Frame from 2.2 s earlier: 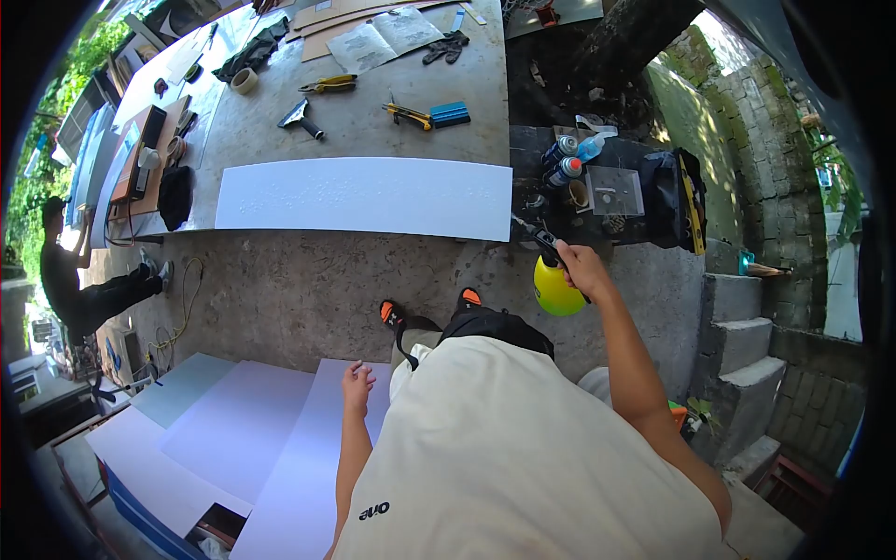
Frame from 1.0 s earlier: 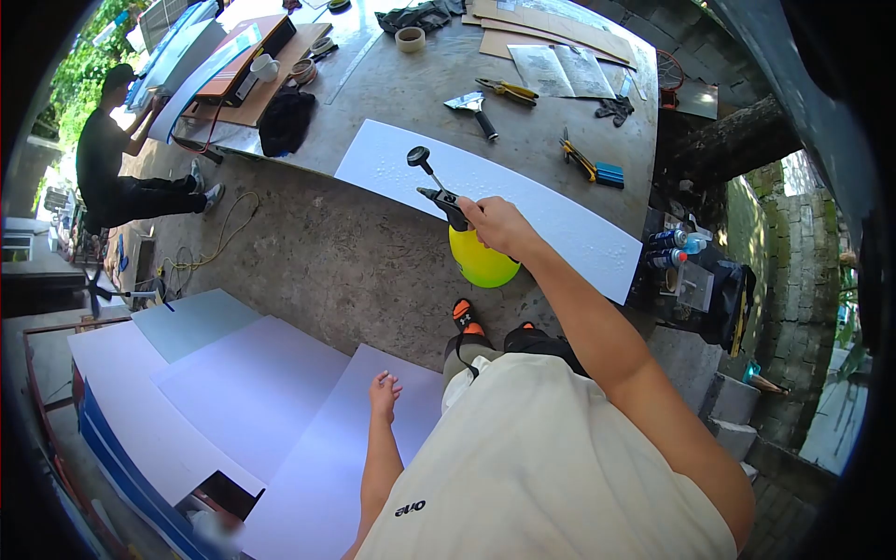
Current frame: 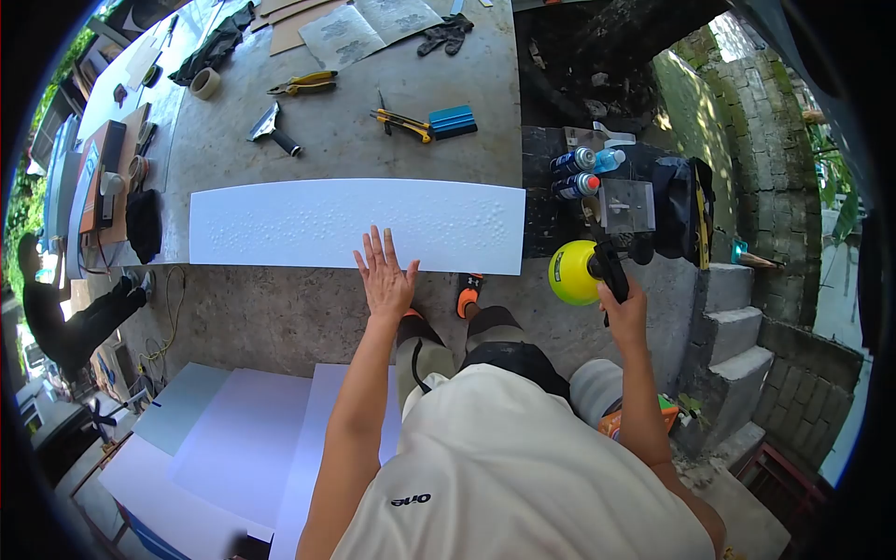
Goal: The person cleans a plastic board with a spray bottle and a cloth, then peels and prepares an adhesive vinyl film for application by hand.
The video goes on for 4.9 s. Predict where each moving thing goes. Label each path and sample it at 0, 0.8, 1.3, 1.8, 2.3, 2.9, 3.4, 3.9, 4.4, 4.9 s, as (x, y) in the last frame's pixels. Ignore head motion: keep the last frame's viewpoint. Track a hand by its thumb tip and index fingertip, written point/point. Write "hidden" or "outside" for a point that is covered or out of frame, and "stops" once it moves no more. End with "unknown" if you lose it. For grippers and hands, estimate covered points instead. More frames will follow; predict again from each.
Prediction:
yellow pump spray bottle: (580, 272) (563, 221) stops
left hand: (414, 261)/(383, 231) (533, 227)/(525, 193) (441, 228)/(410, 202) (489, 216)/(471, 182) (383, 227)/(360, 197) (307, 214)/(281, 193) (255, 208)/(235, 190) (223, 200)/(204, 186) unknown
right hand: (596, 286)/(599, 283) (581, 238)/(582, 236) (581, 240)/(582, 237) (583, 259)/(592, 253) (554, 302)/(564, 295) (497, 308)/(506, 299) (483, 313)/(491, 305) (455, 293)/(463, 284) (461, 301)/(469, 293) (481, 311)/(488, 305)

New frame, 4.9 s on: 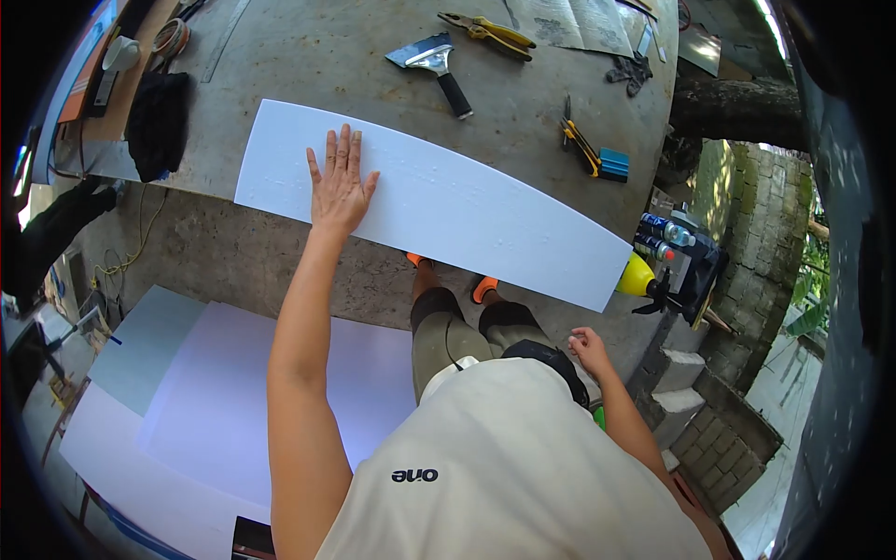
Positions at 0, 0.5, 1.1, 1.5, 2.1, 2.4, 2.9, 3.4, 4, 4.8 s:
yellow pump spray bottle: (640, 279) (640, 279) (640, 279) (640, 279) (640, 279) (640, 280) (649, 306) (654, 347) (648, 353) (658, 330)
left hand: (378, 172)/(357, 133) (521, 260)/(505, 225) (558, 247)/(549, 211) unknown
right hand: (571, 338)/(573, 332) (596, 345)/(596, 339) (601, 361)/(599, 357) (595, 375)/(593, 372) (606, 367)/(606, 363) (647, 309)/(652, 302) (658, 308)/(657, 308) (667, 335)/(657, 338) (656, 338)/(648, 329) (660, 339)/(650, 337)

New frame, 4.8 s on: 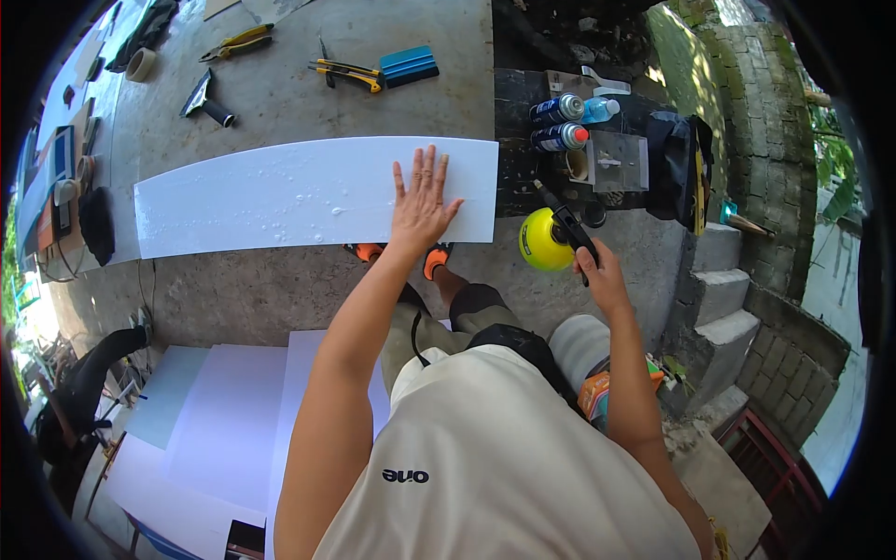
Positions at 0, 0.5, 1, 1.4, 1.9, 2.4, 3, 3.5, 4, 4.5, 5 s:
yellow pump spray bottle: (552, 237) (539, 182) (536, 181) stops
left hand: (461, 198)/(441, 155) (496, 227)/(487, 183) (255, 205)/(224, 186) (275, 187)/(253, 155) unknown
right hand: (575, 251)/(573, 254) (562, 203)/(561, 195) (570, 208)/(573, 203) (557, 251)/(571, 253) (460, 275)/(465, 274) (372, 239)/(378, 228) (311, 303)/(303, 289) (234, 440)/(228, 438) outside outside unknown

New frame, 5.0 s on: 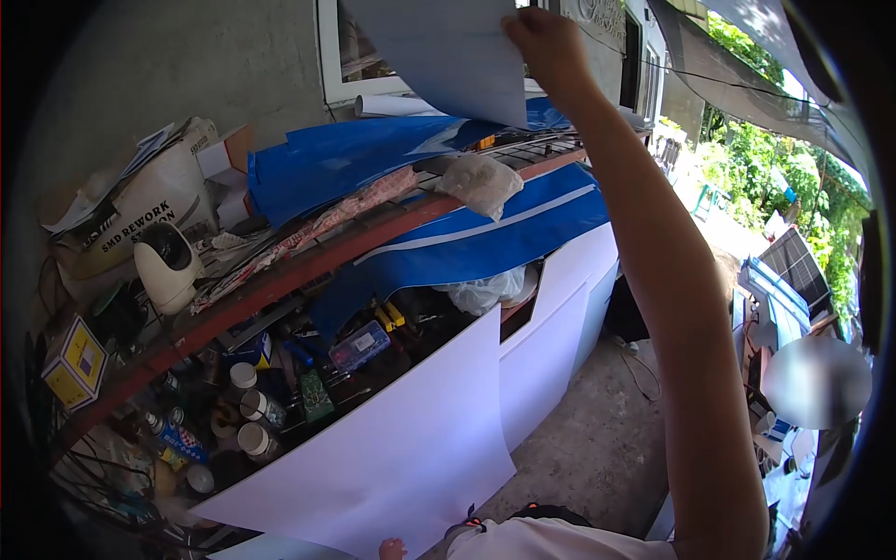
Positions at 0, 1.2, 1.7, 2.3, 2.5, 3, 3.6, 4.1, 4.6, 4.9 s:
blue adhesive vinyl sheet with white backing: (441, 59) (640, 482) (673, 499) (690, 454) (698, 450) (707, 444) (710, 385) (690, 349) (700, 333) (702, 328)
left hand: (404, 536)/(401, 531) (547, 388)/(542, 375) (728, 421)/(735, 403) (732, 458)/(743, 451) (731, 455)/(744, 448) (747, 383)/(756, 371) (712, 349)/(701, 357) (684, 322)/(683, 333) (701, 305)/(691, 318) (713, 299)/(697, 310)
right hand: (506, 24)/(511, 22) (635, 470)/(632, 466) (653, 478)/(653, 475) (690, 439)/(687, 440) (695, 435)/(693, 436) (702, 434)/(705, 433) (695, 400)/(701, 398) (677, 365)/(682, 360) (682, 353)/(686, 342) (714, 328)/(723, 320)

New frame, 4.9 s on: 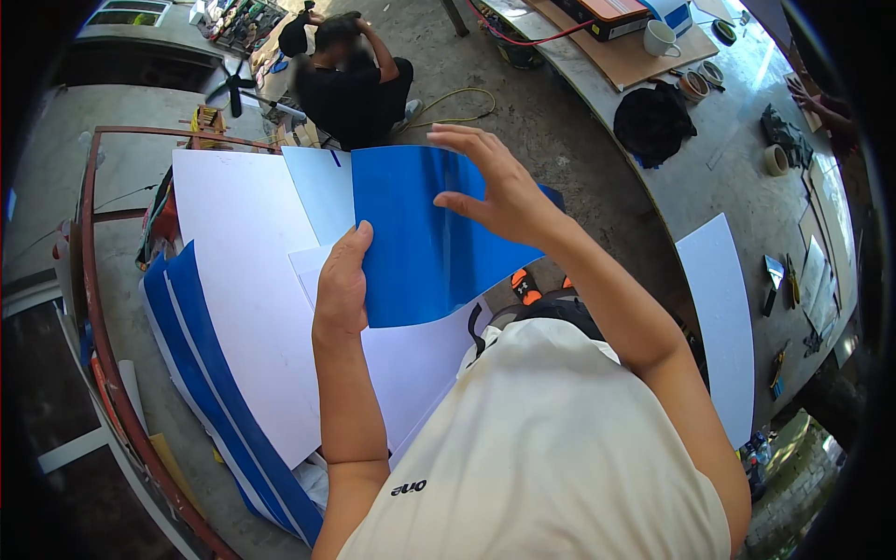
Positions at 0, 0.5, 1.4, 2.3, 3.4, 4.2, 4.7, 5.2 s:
blue adhesive vinyl sheet with white backing: (427, 238) (420, 217) (367, 194) (381, 203) (369, 200) (363, 208) (360, 195) (367, 181)
left hand: (360, 217)/(377, 214) (335, 296)/(366, 242) (392, 254)/(395, 231) (407, 250)/(403, 232) (408, 258)/(405, 241) (375, 249)/(397, 256) (354, 247)/(382, 243) (355, 237)/(368, 226)
right hand: (441, 200)/(434, 155) (401, 155)/(404, 136) (432, 261)/(414, 228) (428, 258)/(422, 233) (422, 254)/(423, 245) (418, 244)/(421, 241) (433, 219)/(428, 214) (419, 218)/(418, 200)

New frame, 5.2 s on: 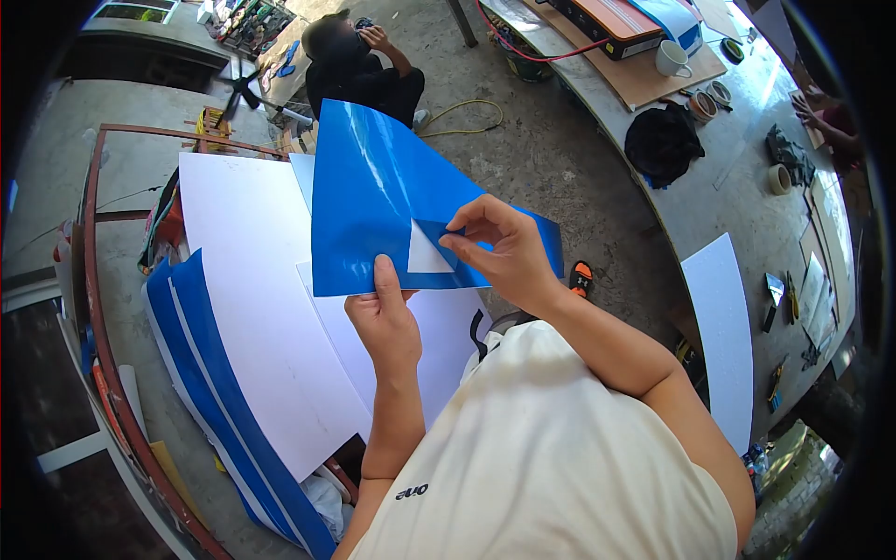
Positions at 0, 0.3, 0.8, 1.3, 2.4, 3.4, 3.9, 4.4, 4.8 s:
blue adhesive vinyl sheet with white backing: (396, 203) (394, 196) (400, 187) (394, 179) (392, 170) (407, 156) (411, 154) (392, 165) (402, 164)
left hand: (383, 261)/(395, 248) (367, 249)/(394, 249) (334, 239)/(305, 224) (294, 232)/(236, 237) (328, 204)/(273, 180) (286, 195)/(228, 183) (263, 191)/(215, 188) (263, 199)/(223, 193) (279, 202)/(232, 204)
right hand: (448, 243)/(447, 224) (463, 210)/(463, 199) (493, 181)/(493, 179) (520, 168)/(517, 167) (537, 176)/(523, 151) (575, 161)/(562, 134) (586, 149)/(573, 119) (574, 178)/(566, 149) (579, 205)/(575, 178)

